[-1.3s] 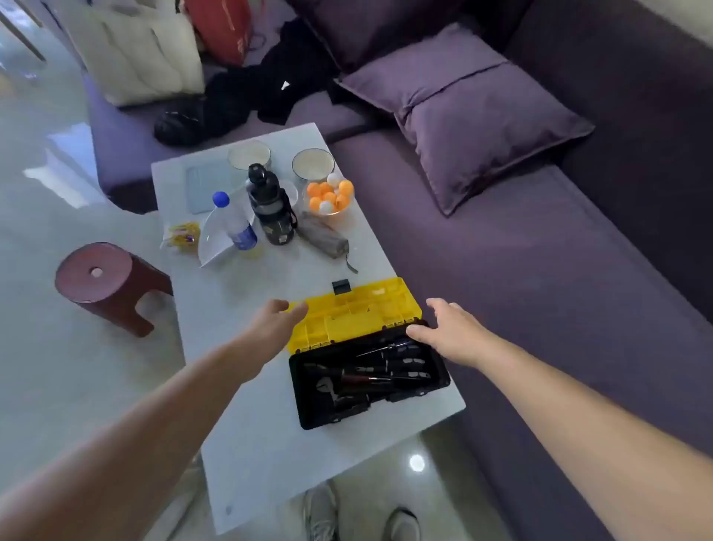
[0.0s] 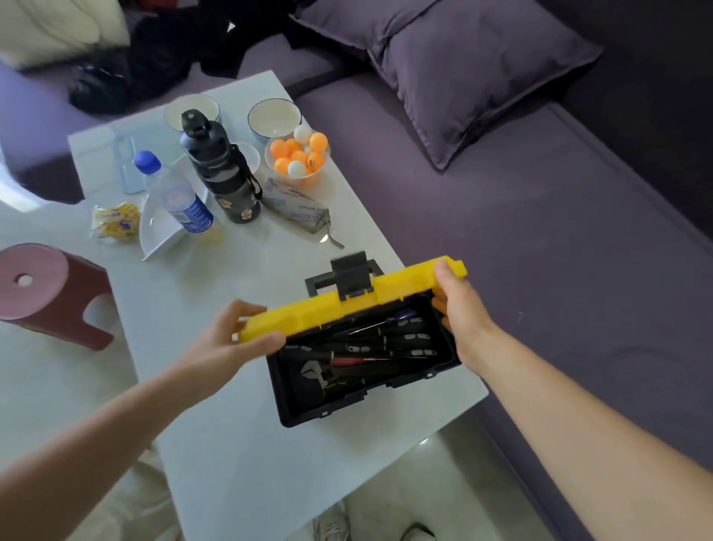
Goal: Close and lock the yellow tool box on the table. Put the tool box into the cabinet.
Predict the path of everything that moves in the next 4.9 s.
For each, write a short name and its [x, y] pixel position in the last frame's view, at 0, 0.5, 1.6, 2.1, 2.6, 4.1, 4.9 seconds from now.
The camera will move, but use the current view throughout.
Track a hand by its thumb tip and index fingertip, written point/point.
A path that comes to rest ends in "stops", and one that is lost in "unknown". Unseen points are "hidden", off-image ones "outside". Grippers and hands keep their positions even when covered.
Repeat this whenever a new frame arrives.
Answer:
yellow and black tool box: [356, 340] [369, 347] [371, 339] [374, 348] [420, 373] hidden hidden
left hand: [286, 341]/[274, 319] [343, 410]/[307, 356] [354, 389]/[323, 304] [371, 325]/[370, 311] [475, 333]/[455, 340] unknown
right hand: [438, 259]/[431, 268] [434, 327]/[466, 322] [388, 350]/[383, 372] [396, 361]/[417, 319] [457, 373]/[490, 319] unknown

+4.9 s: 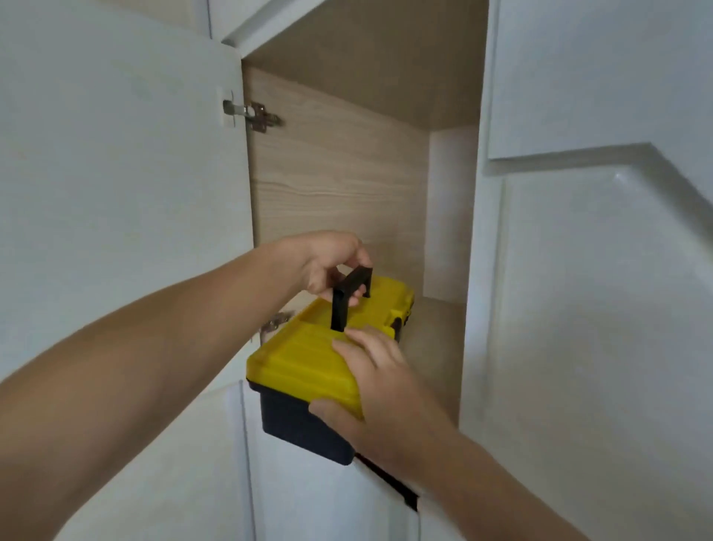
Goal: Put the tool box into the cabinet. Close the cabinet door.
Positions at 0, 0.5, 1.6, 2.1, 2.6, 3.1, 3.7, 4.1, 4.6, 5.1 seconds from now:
yellow and black tool box: [329, 363] [361, 337] [405, 315] [413, 328] [413, 328] [413, 328] [413, 328] [413, 328] hidden hidden
white cabinet door: [111, 212] [111, 212] [111, 212] [111, 212] [111, 212] [115, 225] [133, 224] [283, 240] [344, 257] [365, 226]
left hand: [370, 271]/[366, 281] [392, 298]/[397, 301] [383, 349]/[398, 303] [300, 343]/[298, 301] outside outside outside [198, 494]/[215, 385] [346, 404]/[381, 348] [419, 373]/[448, 326]
right hand: [311, 399]/[331, 334] [341, 358]/[363, 328] [400, 346]/[399, 310] [339, 344]/[326, 305] [92, 333]/[63, 273] [40, 323]/[15, 263] outside [170, 304]/[131, 221] [377, 235]/[353, 179] [458, 233]/[441, 188]

